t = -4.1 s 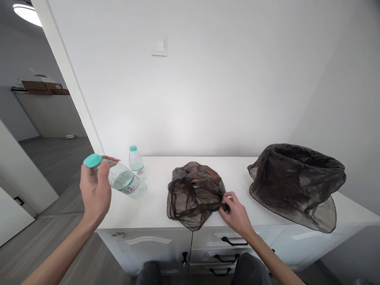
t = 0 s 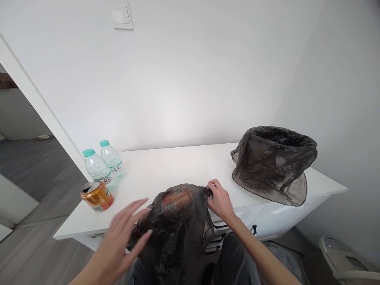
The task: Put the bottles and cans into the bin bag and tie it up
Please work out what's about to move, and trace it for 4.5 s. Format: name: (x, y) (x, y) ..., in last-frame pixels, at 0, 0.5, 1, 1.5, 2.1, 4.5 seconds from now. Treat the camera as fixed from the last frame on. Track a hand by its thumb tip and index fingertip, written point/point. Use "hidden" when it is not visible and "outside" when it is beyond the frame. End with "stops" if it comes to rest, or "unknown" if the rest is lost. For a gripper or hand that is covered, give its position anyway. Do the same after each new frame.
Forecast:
orange soda can: (177, 199) (177, 199) (184, 188) (201, 183) (214, 170) (114, 184)
loose black plastic bag: (175, 226) (186, 222) (185, 215) (193, 210) (197, 198) (195, 196)
left hand: (149, 231)/(153, 202) (172, 202)/(171, 186) (171, 195)/(175, 188) (175, 181)/(178, 176) (189, 162)/(186, 155) unknown
right hand: (210, 194)/(207, 193) (221, 186)/(221, 174) (194, 198)/(191, 185) (200, 189)/(202, 181) (219, 173)/(212, 171) (209, 185)/(207, 185)

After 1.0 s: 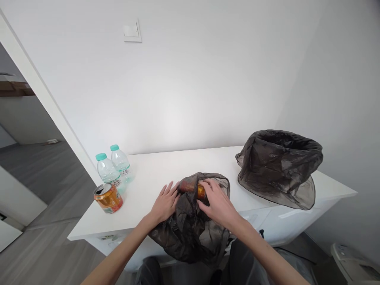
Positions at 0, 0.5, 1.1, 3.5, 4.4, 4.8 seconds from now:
orange soda can: (194, 189) (209, 185) (220, 173) (126, 186) stops
loose black plastic bag: (193, 217) (199, 212) (203, 200) (202, 198) (219, 214) (221, 212)
left hand: (179, 197)/(182, 190) (182, 183)/(184, 178) (195, 164)/(191, 157) unknown
right hand: (202, 199)/(199, 187) (207, 191)/(209, 183) (226, 175)/(219, 173) (216, 187)/(214, 187) (244, 206)/(242, 194) (243, 195)/(238, 187)

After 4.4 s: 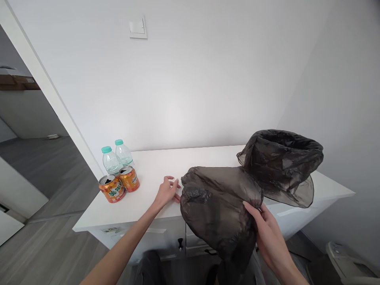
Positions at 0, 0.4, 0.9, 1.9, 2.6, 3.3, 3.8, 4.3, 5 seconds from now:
loose black plastic bag: (221, 208) (223, 207) (202, 200) (195, 193) (189, 192) (187, 193) (185, 200) (196, 202) (196, 201)
left hand: (182, 177)/(178, 177) (195, 176)/(190, 176) (170, 178)/(167, 166) (164, 214)/(167, 204) (154, 187)/(156, 183) (153, 228)/(162, 209) (142, 223)/(150, 215) (185, 231)/(194, 211) (183, 210)/(187, 195)
right hand: (245, 201)/(243, 190) (244, 191)/(239, 183) (234, 197)/(239, 182) (240, 199)/(233, 196) (186, 199)/(181, 181) (196, 183)/(195, 175) (181, 234)/(174, 201) (203, 189)/(198, 185) (211, 208)/(201, 202)

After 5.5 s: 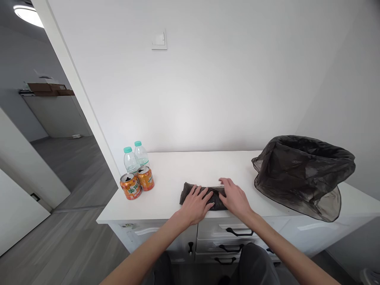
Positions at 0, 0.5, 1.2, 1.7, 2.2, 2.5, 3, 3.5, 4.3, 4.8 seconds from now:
loose black plastic bag: (206, 196) (206, 196) (208, 196) (217, 183) (230, 168) (236, 164) (244, 161) (257, 161) stops
small bin lined with black bag: (304, 176) (304, 176) (304, 176) (304, 176) (304, 176) (304, 176) (304, 176) (304, 176) (295, 173) (285, 170)
left hand: (214, 205)/(214, 193) (204, 203)/(208, 191) (184, 195)/(187, 187) (182, 194)/(182, 186) (184, 196)/(184, 186) (185, 197)/(186, 185) (186, 196)/(186, 185) (185, 199)/(185, 190) stops
right hand: (218, 192)/(215, 185) (217, 197)/(213, 187) (192, 210)/(194, 195) (207, 197)/(210, 185) (222, 179)/(224, 172) (227, 174)/(230, 168) (234, 169)/(237, 166) (237, 182)/(235, 166) (289, 158)/(295, 155) (281, 152)/(285, 152)

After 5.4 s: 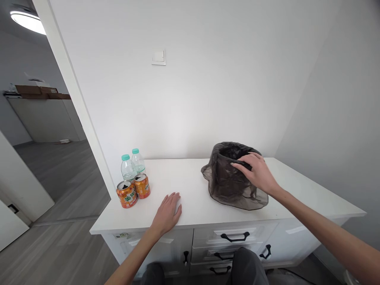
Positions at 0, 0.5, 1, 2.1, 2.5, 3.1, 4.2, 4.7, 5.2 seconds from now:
clear bottle with teal cap: (138, 163) (138, 163) (138, 163) (146, 154) (205, 132) (210, 152) hidden hidden hidden
clear bottle with teal cap: (128, 170) (128, 170) (128, 170) (128, 170) (128, 170) (128, 170) (128, 170) (130, 162) (133, 152)
small bin lined with black bag: (235, 176) (210, 172) stops
left hand: (181, 207)/(182, 199) (181, 206)/(183, 198) (180, 205)/(184, 196) (150, 147)/(150, 144) (205, 117)/(203, 109) (218, 149)/(215, 146) (191, 156)/(192, 148) (151, 159)/(151, 154) (135, 149)/(134, 142)
right hand: (236, 166)/(237, 164) (237, 165)/(235, 155) (243, 190)/(242, 191) (243, 192)/(241, 193) (243, 192)/(240, 193) (244, 188)/(241, 190) (243, 189)/(240, 191) (242, 191)/(240, 194) (242, 193)/(239, 195)

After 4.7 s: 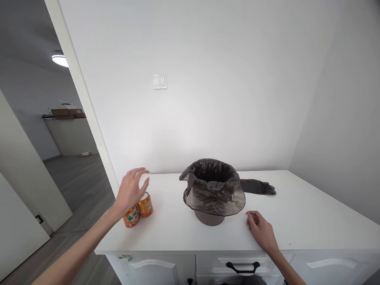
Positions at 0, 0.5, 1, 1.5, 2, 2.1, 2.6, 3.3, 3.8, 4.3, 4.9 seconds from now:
clear bottle with teal cap: (136, 182) (136, 174) (214, 169) hidden hidden hidden hidden hidden hidden hidden hidden
orange soda can: (131, 215) (131, 215) (131, 215) (131, 215) (131, 215) (130, 219) (162, 176) (204, 177) stops
orange soda can: (145, 205) (145, 205) (145, 205) (145, 205) (145, 205) (145, 205) (145, 205) (145, 205) (171, 197) (176, 153) (214, 172)
left hand: (152, 182)/(152, 176) (137, 173)/(137, 166) (207, 158)/(208, 153) (179, 179)/(183, 171) (142, 210)/(137, 195) (139, 212)/(136, 198) (156, 184)/(150, 166) (181, 171)/(178, 167) (174, 202)/(169, 195) (183, 161)/(173, 150) (198, 157)/(190, 149)

